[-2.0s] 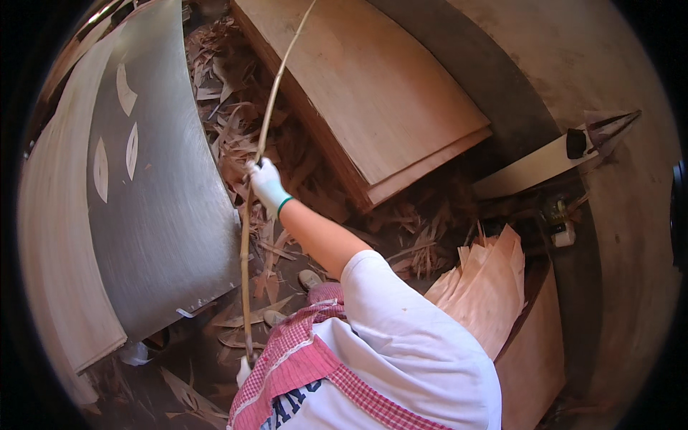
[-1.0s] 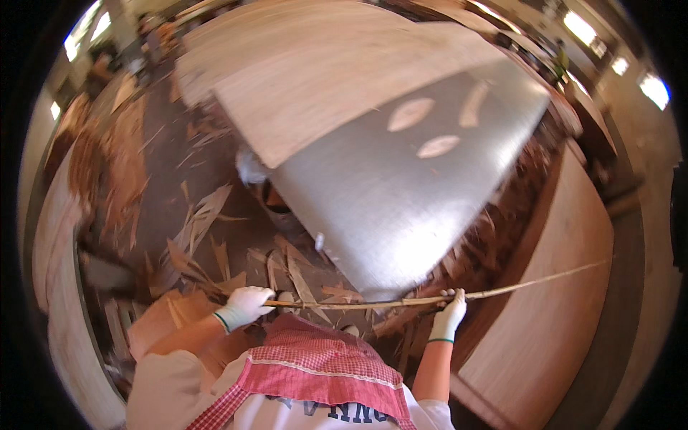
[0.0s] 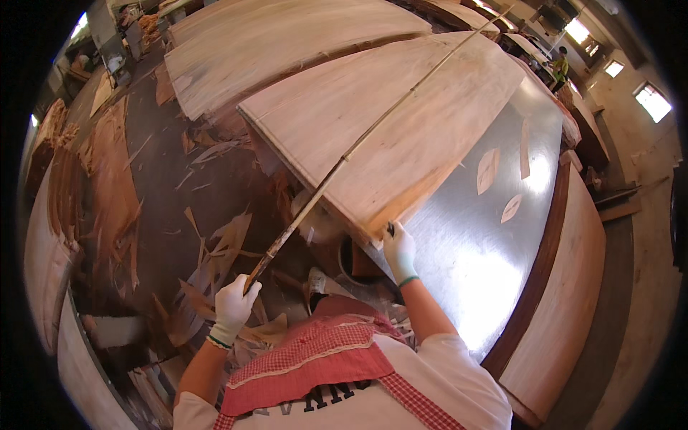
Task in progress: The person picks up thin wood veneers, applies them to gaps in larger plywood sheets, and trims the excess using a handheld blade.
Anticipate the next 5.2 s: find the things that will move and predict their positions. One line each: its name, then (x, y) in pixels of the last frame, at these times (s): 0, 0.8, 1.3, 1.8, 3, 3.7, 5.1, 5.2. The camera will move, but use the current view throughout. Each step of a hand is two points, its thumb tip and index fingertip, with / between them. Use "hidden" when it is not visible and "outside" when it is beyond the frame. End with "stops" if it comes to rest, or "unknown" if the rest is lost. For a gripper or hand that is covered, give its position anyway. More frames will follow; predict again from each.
long bamboo stick: (349, 154) (358, 121) (366, 131) (382, 101) (296, 157) hidden hidden (458, 363)
black handheld blade: (390, 229) (419, 225) (411, 240) (399, 209) (338, 135) (463, 156) (496, 314) (494, 329)
large pale veneer sheet: (382, 118) (369, 134) (364, 137) (375, 111) (347, 86) (352, 111) (442, 135) (444, 134)
left hand: (259, 284)/(250, 285) (304, 176)/(301, 182) (317, 182)/(320, 188) (307, 166)/(301, 173) (295, 164)/(296, 168) (230, 116)/(243, 122) (307, 165)/(306, 167) (305, 169)/(304, 170)
right hand: (385, 227)/(389, 229) (410, 218)/(411, 229) (407, 235)/(410, 246) (387, 199)/(387, 202) (327, 128)/(334, 139) (449, 156)/(447, 165) (492, 313)/(493, 318) (486, 325)/(492, 332)

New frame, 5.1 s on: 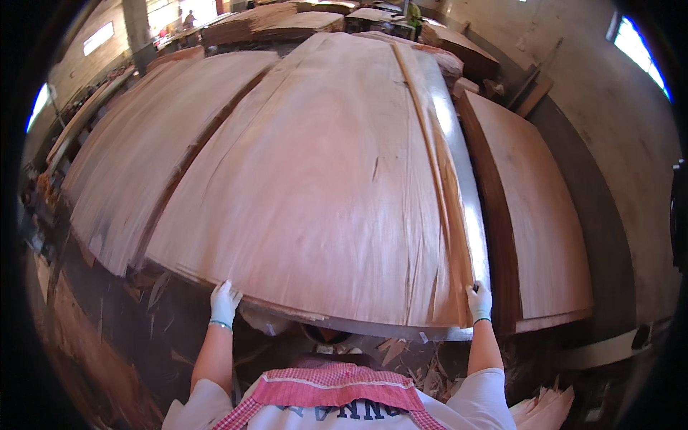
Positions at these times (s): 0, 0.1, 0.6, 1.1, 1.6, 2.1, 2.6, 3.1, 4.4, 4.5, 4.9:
long bamboo stick: hidden (471, 346) (446, 344) (476, 335) (494, 333) (508, 210) (348, 178) (260, 163) hidden hidden hidden
black handheld blade: (475, 287) (482, 299) (444, 363) (475, 342) (493, 349) (500, 348) (447, 327) (448, 333) outside outside outside
large pale veneer sheet: (323, 172) (324, 170) (341, 182) (361, 181) (373, 183) (375, 185) (372, 198) stops
left hand: (229, 279)/(229, 280) (230, 282)/(230, 282) (287, 292)/(282, 285) (355, 318)/(347, 297) (351, 317)/(343, 296) (352, 317)/(344, 295) (342, 271)/(337, 271) (239, 275)/(227, 260) (509, 406)/(512, 406) (504, 418)/(505, 417) outside
right hand: (471, 288)/(476, 291) (473, 301)/(483, 301) (442, 361)/(449, 362) (470, 340)/(476, 341) (492, 346)/(496, 349) (498, 346)/(500, 348) (437, 310)/(436, 315) (447, 330)/(445, 337) outside outside outside

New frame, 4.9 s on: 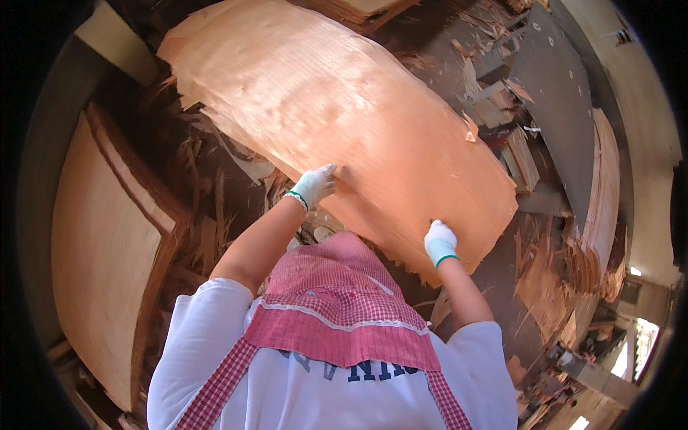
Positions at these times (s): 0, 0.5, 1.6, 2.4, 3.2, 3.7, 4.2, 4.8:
black handheld blade: (433, 223) (408, 265) (410, 255) (91, 163) (143, 397) outside outside outside
pinkish veneer patch strip: (339, 150) (358, 164) (264, 137) (83, 288) outside outside outside outside
left hand: (333, 168)/(333, 171) (330, 161)/(334, 164) (229, 148)/(243, 145) (114, 394)/(111, 392) outside outside outside outside
right hand: (433, 230)/(437, 227) (433, 246)/(423, 249) (430, 227)/(427, 237) (79, 160)/(84, 156) (147, 409)/(150, 408) outside outside outside

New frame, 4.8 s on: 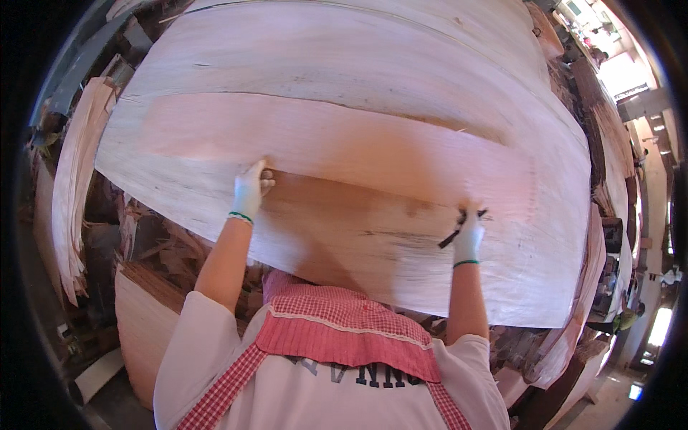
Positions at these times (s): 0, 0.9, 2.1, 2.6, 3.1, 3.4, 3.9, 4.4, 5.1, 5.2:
black handheld blade: (460, 229) (399, 169) (380, 201) (442, 214) (331, 105) (229, 103) (314, 115) (441, 147) (505, 230) (522, 199)
pinkish veneer patch strip: (349, 145) (272, 142) (334, 157) (320, 148) (255, 136) (235, 142) (267, 140) (334, 147) (403, 161) (404, 161)
left hand: (263, 160)/(265, 164) (214, 132)/(204, 123) (363, 156)/(366, 138) (367, 159)/(369, 145) (205, 126)/(191, 114) (206, 127)/(189, 109) (262, 112)/(257, 98) (384, 139)/(381, 121) (474, 200)/(477, 183) (474, 199)/(476, 182)
right hand: (472, 204)/(465, 209) (392, 177)/(400, 176) (397, 208)/(400, 206) (448, 217)/(449, 209) (333, 113)/(340, 110) (203, 123)/(207, 119) (323, 118)/(330, 114) (441, 150)/(447, 149) (503, 227)/(508, 223) (512, 198)/(518, 194)

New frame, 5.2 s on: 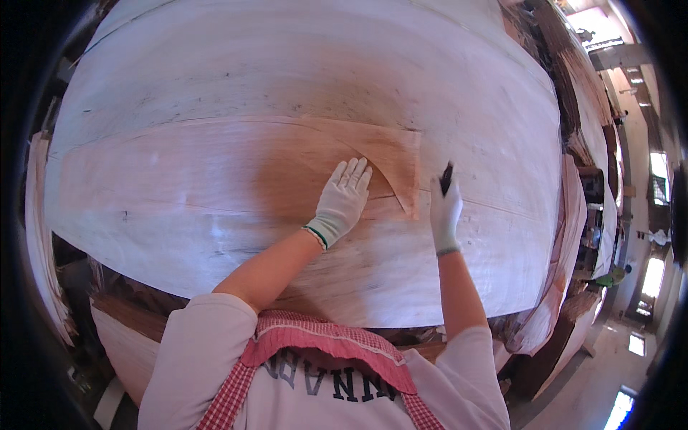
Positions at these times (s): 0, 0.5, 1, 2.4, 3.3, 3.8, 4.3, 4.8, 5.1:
black handheld blade: (446, 178) (454, 176) hidden hidden (113, 46) (100, 100) (112, 93) (124, 87) (97, 114)
pinkish veneer patch strip: (253, 169) (234, 163) (206, 171) (216, 163) stops
thin veneer offcut: hidden (394, 158) outside (95, 107) (95, 130) (107, 101) (117, 96) (106, 130) (107, 132)
left hand: (367, 191)/(368, 167) (371, 188)/(371, 166) (157, 177)/(153, 168) unknown
right hand: (429, 180)/(441, 172) (446, 174)/(453, 165) unknown

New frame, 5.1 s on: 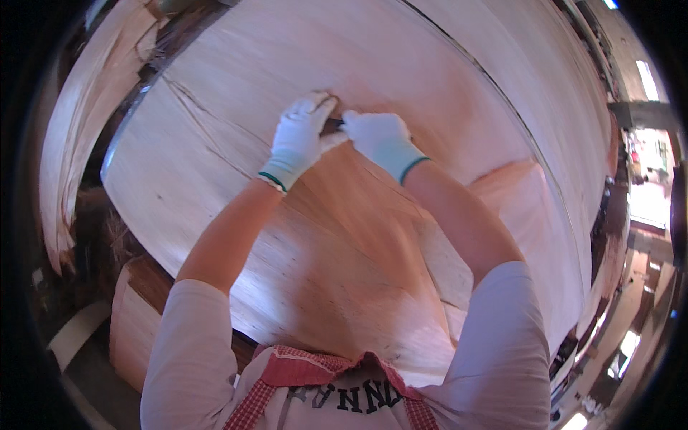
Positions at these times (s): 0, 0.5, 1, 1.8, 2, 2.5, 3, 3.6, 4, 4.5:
black handheld blade: (334, 125) (491, 236) (560, 286) outside outside outside outside outside hidden outside
thin veneer offcut: (392, 231) (429, 223) (453, 200) (492, 381) outside outside (413, 420) hidden hidden hidden
left hand: (343, 132)/(335, 97) (334, 131)/(336, 117) (330, 152)/(337, 141) (425, 386)/(424, 362) outside outside/(386, 428) unknown
right hand: (353, 133)/(357, 127) (477, 247)/(496, 232) (558, 288)/(573, 273) outside outside outside outside outside/(548, 423) unknown

